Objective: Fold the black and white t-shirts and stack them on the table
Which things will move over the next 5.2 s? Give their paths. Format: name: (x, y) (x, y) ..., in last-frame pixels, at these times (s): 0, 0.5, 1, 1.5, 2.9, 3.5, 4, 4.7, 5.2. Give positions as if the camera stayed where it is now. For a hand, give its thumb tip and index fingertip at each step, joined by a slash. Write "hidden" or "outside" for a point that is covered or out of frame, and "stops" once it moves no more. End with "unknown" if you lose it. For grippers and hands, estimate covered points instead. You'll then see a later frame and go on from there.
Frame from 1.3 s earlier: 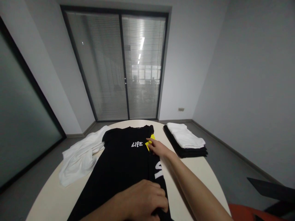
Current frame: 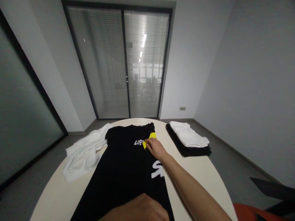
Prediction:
black t-shirt with yellow and white print: (128, 167) (129, 168) (133, 170) (133, 167) (136, 165) (141, 165) (140, 167) (139, 168) (142, 173)
left hand: outside outside outside (159, 179)/(160, 164) (163, 177)/(162, 159) (148, 148)/(146, 140) (122, 136)/(123, 134) (117, 142)/(116, 136) (147, 168)/(152, 164)
right hand: (147, 144)/(145, 142) (148, 145)/(144, 142) (153, 142)/(151, 140) (153, 136)/(154, 134) (160, 132)/(156, 130) (160, 130)/(158, 128) (162, 144)/(165, 146) (153, 146)/(155, 139) (167, 147)/(168, 147)

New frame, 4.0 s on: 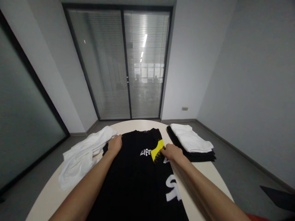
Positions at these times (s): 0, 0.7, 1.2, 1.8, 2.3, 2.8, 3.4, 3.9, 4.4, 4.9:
black t-shirt with yellow and white print: (138, 173) (138, 174) (141, 179) (142, 179) (144, 180) (139, 177) (139, 177) (138, 177) (140, 178) (144, 176)
left hand: (121, 139)/(121, 138) (115, 147)/(114, 140) (145, 177)/(151, 172) outside (136, 157)/(138, 151) (113, 149)/(112, 144) (108, 147)/(102, 145) (109, 149)/(112, 148) (108, 149)/(108, 141) (120, 160)/(128, 158)
right hand: (162, 149)/(166, 150) (152, 150)/(155, 143) (167, 152)/(169, 151) (169, 151)/(168, 150) (157, 145)/(156, 145) (142, 148)/(142, 146) (142, 149)/(142, 146) (142, 149)/(142, 146) (137, 153)/(133, 149) (134, 141)/(132, 139)

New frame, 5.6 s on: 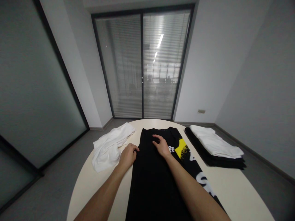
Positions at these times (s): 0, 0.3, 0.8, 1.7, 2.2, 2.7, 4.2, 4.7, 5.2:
black t-shirt with yellow and white print: (164, 172) (165, 171) (165, 171) (167, 162) (164, 164) (164, 169) (175, 172) (177, 173) (178, 172)
left hand: (133, 152)/(138, 151) (138, 149)/(138, 150) (142, 154)/(140, 145) (142, 154)/(143, 146) (141, 151)/(139, 146) (139, 150)/(137, 148) (161, 190)/(172, 191) (172, 207)/(186, 182) (170, 216)/(180, 182)
right hand: (155, 141)/(153, 135) (151, 145)/(149, 141) (150, 145)/(149, 141) (143, 131)/(143, 129) (141, 137)/(141, 134) (144, 145)/(144, 141) (157, 147)/(157, 137) (165, 145)/(163, 138) (162, 148)/(164, 141)

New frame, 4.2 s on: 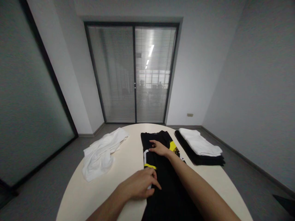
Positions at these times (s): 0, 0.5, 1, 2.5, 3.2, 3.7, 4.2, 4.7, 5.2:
black t-shirt with yellow and white print: (166, 173) (168, 173) (169, 173) (165, 161) (163, 166) (165, 174) stops
left hand: (153, 191)/(163, 191) (163, 206)/(175, 180) (162, 215)/(171, 182) (148, 169)/(151, 161) (148, 185)/(144, 182) (158, 191)/(157, 188) (146, 183)/(142, 180) (142, 175)/(140, 173) (145, 207)/(144, 194)
right hand: (149, 150)/(149, 141) (157, 148)/(155, 141) (154, 151)/(156, 145) (151, 136)/(147, 133) (161, 142)/(159, 141) (166, 166)/(158, 156) (166, 168)/(159, 166) (164, 187)/(162, 179) (171, 207)/(160, 187)

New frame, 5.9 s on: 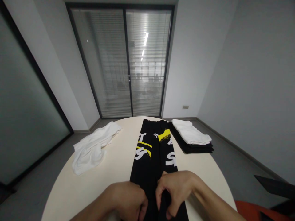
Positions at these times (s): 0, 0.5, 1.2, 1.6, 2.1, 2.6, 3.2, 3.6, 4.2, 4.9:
black t-shirt with yellow and white print: (155, 163) (155, 162) (155, 163) (155, 162) (155, 161) (155, 162) (155, 166) (155, 164) (156, 158) (156, 154)
left hand: outside outside outside outside outside outside outside outside/(146, 220) (144, 156)/(147, 166) (144, 159)/(143, 156)
right hand: (170, 220)/(161, 213) outside (162, 146)/(160, 142) (159, 137)/(160, 137) (156, 138)/(158, 137) (159, 139)/(155, 136) (156, 158)/(154, 154) (158, 193)/(163, 188) (151, 171)/(153, 172) (156, 153)/(155, 153)

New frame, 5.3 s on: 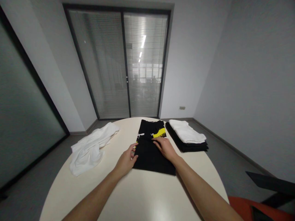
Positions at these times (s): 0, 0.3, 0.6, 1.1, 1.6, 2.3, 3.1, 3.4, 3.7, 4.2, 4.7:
black t-shirt with yellow and white print: (153, 148) (154, 148) (153, 147) (152, 149) (148, 167) (148, 166) (149, 164) (149, 165) (149, 163) (148, 159) (147, 156)
left hand: (138, 156)/(138, 144) (137, 155)/(140, 151) (141, 165)/(143, 158) (138, 172)/(139, 171) (139, 164)/(140, 162) (136, 169)/(137, 162) (132, 159)/(135, 148) (132, 158)/(135, 149) (130, 152)/(136, 148) (133, 150)/(134, 142) (138, 193)/(141, 180)
right hand: (154, 142)/(152, 141) (155, 142)/(153, 138) (157, 174)/(152, 163) (159, 177)/(154, 173) (156, 184)/(158, 181) (160, 173)/(161, 170) (157, 157)/(154, 152) (159, 157)/(156, 150) (162, 151)/(161, 152) (157, 152)/(158, 151) (159, 184)/(155, 179)

